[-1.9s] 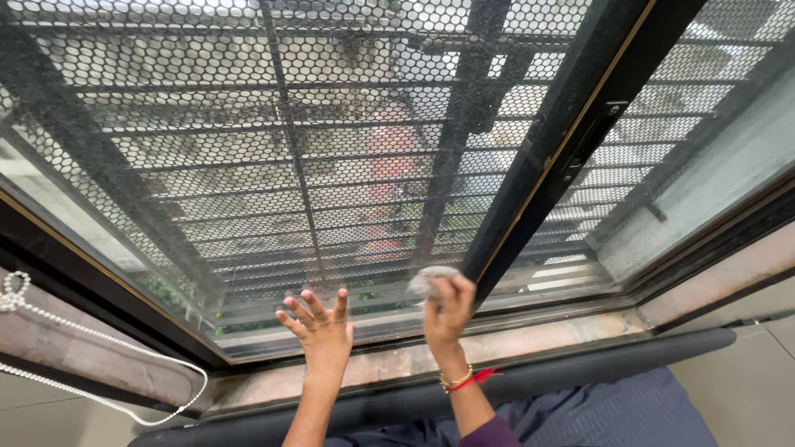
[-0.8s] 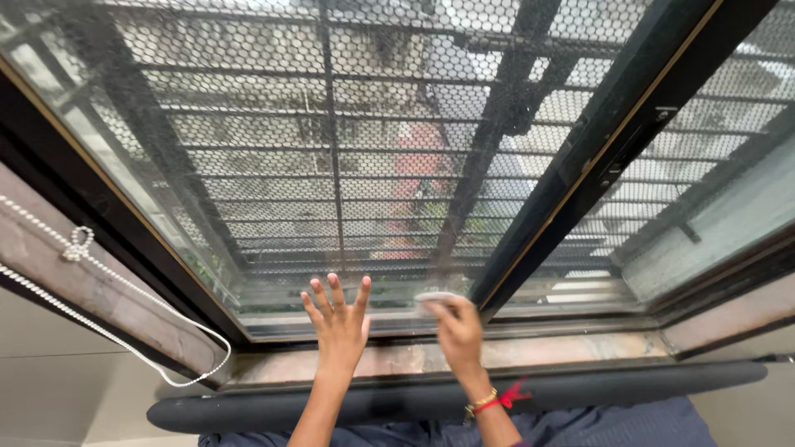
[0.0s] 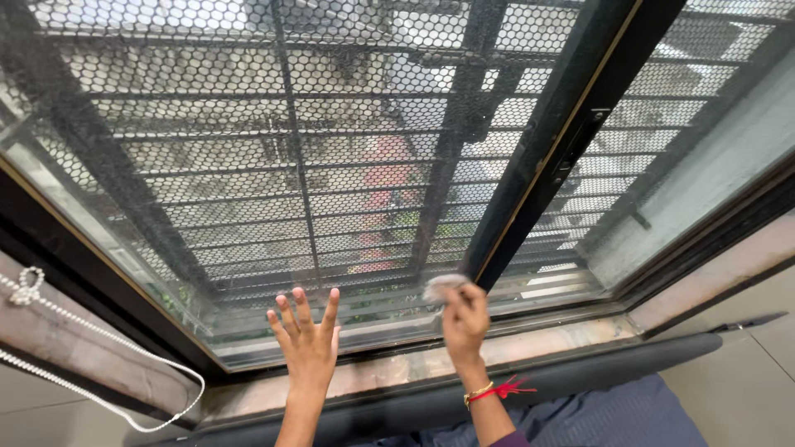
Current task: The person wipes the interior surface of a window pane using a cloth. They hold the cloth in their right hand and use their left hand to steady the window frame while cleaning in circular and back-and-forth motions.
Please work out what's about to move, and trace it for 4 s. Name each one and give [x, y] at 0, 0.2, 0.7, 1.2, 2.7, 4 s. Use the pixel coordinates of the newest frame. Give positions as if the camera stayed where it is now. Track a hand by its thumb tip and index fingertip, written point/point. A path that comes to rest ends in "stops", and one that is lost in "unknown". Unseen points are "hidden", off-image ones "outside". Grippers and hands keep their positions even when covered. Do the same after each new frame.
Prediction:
grey cleaning cloth: [443, 288] [429, 287] [430, 298] [451, 285] [417, 301] [440, 291]
right hand: [445, 299]/[441, 285] [438, 300]/[433, 284] [437, 307]/[436, 292] [455, 296]/[457, 280] [429, 307]/[419, 295] [444, 305]/[439, 288]

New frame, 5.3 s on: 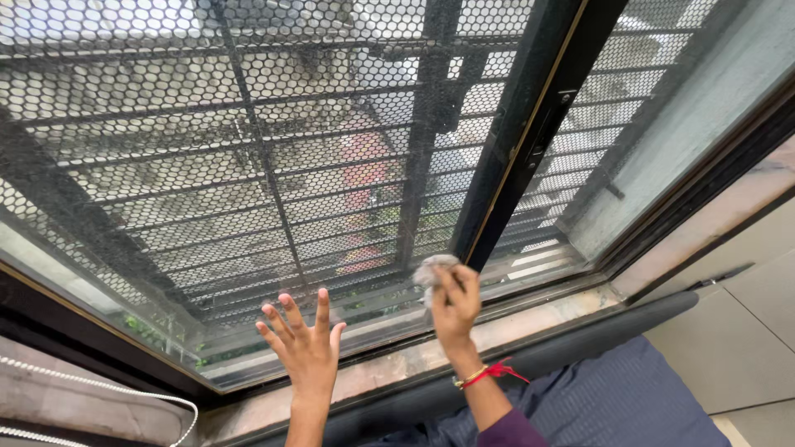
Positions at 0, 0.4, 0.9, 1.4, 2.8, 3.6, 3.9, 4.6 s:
grey cleaning cloth: [434, 273] [433, 273] [423, 287] [438, 274] [468, 280] [446, 280] [435, 281] [407, 297]
left hand: [346, 324]/[324, 292] [343, 325]/[324, 294] [349, 356]/[286, 314] [347, 339]/[328, 307] [358, 325]/[356, 294] [337, 327]/[338, 298] [338, 326]/[339, 297] [345, 324]/[341, 305]
right hand: [440, 284]/[436, 268] [440, 288]/[435, 270] [431, 295]/[430, 277] [441, 288]/[443, 270] [476, 287]/[472, 270] [452, 284]/[454, 268] [441, 289]/[436, 274] [413, 308]/[405, 292]

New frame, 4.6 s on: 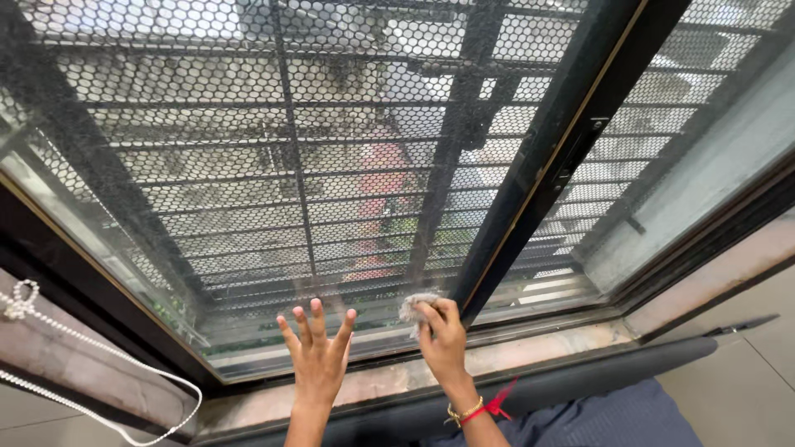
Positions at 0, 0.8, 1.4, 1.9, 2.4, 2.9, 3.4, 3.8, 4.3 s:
grey cleaning cloth: [419, 309] [411, 303] [449, 291] [455, 289] [428, 296] [401, 307] [434, 291] [408, 302] [443, 290]
left hand: [353, 330]/[353, 311] [340, 329]/[336, 296] [340, 329]/[335, 296] [344, 329]/[340, 296] [344, 329]/[340, 296] [338, 329]/[337, 296] [318, 338]/[284, 304] [315, 337]/[285, 305] [303, 335]/[254, 310]
right hand: [424, 321]/[417, 304] [428, 315]/[416, 300] [458, 302]/[453, 285] [464, 300]/[464, 283] [434, 304]/[429, 292] [409, 318]/[400, 301] [443, 297]/[436, 281] [421, 310]/[408, 294] [446, 301]/[441, 280]

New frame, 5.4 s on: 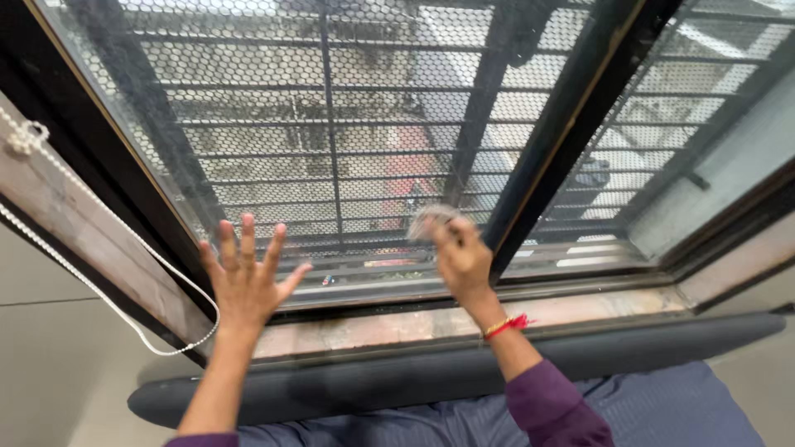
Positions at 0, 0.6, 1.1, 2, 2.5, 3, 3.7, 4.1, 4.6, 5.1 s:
grey cleaning cloth: [430, 221] [467, 231] [465, 252] [461, 244] [460, 242] [470, 240] [519, 218] [508, 208] [491, 217] [489, 224]
left hand: [307, 270]/[281, 229] [302, 291]/[284, 243] [300, 294]/[293, 221] [301, 298]/[293, 212] [301, 293]/[292, 208] [310, 292]/[285, 239] [340, 269]/[298, 224] [343, 252]/[287, 203] [352, 257]/[298, 192] [354, 261]/[319, 200]
right hand: [443, 236]/[429, 218] [473, 246]/[458, 232] [462, 263]/[447, 251] [460, 255]/[447, 248] [460, 251]/[449, 248] [466, 255]/[459, 246] [520, 233]/[531, 210] [510, 216]/[528, 196] [495, 223]/[506, 205] [496, 225]/[512, 210]

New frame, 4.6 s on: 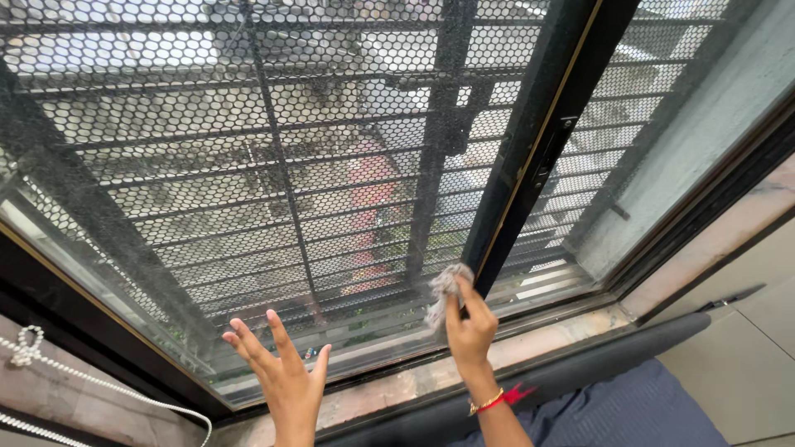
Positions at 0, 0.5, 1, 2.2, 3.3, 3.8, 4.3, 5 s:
grey cleaning cloth: [447, 288] [446, 294] [459, 273] [444, 285] [457, 290] [449, 287] [385, 303] [455, 277]
left hand: [331, 347]/[271, 310] [333, 347]/[292, 308] [326, 349]/[288, 310] [327, 353]/[289, 314] [328, 345]/[288, 309] [331, 348]/[292, 310] [333, 345]/[297, 313] [333, 351]/[297, 319]
right hand: [451, 292]/[458, 276] [452, 294]/[464, 278] [464, 281]/[471, 264] [447, 293]/[447, 274] [460, 295]/[470, 277] [448, 296]/[462, 274] [392, 315]/[381, 300] [454, 285]/[463, 266]

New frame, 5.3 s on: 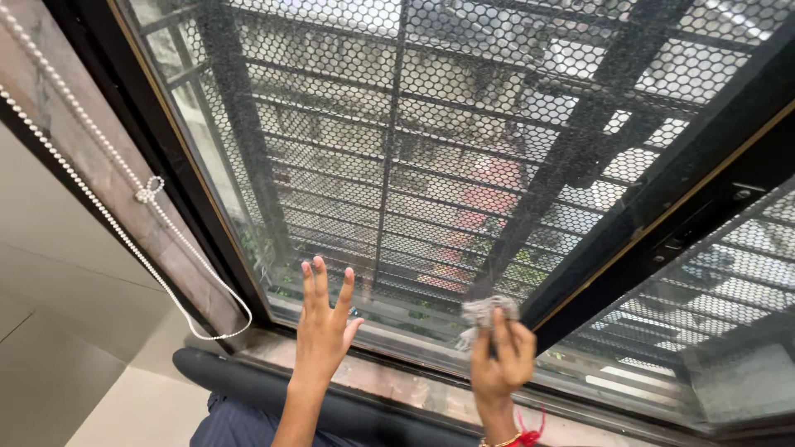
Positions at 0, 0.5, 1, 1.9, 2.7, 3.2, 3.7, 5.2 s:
grey cleaning cloth: [487, 314] [511, 316] [522, 315] [495, 299] [456, 283] [466, 288] [518, 310] [461, 331]
left hand: [361, 318]/[350, 269] [339, 305]/[315, 261] [313, 302]/[285, 252] [337, 302]/[332, 262] [346, 305]/[334, 261] [346, 303]/[337, 261] [348, 307]/[337, 261] [351, 310]/[336, 261]
right hand: [484, 322]/[498, 309] [510, 321]/[526, 305] [511, 321]/[536, 306] [487, 313]/[496, 288] [461, 298]/[461, 275] [471, 305]/[474, 281] [509, 318]/[528, 302] [464, 343]/[463, 324]

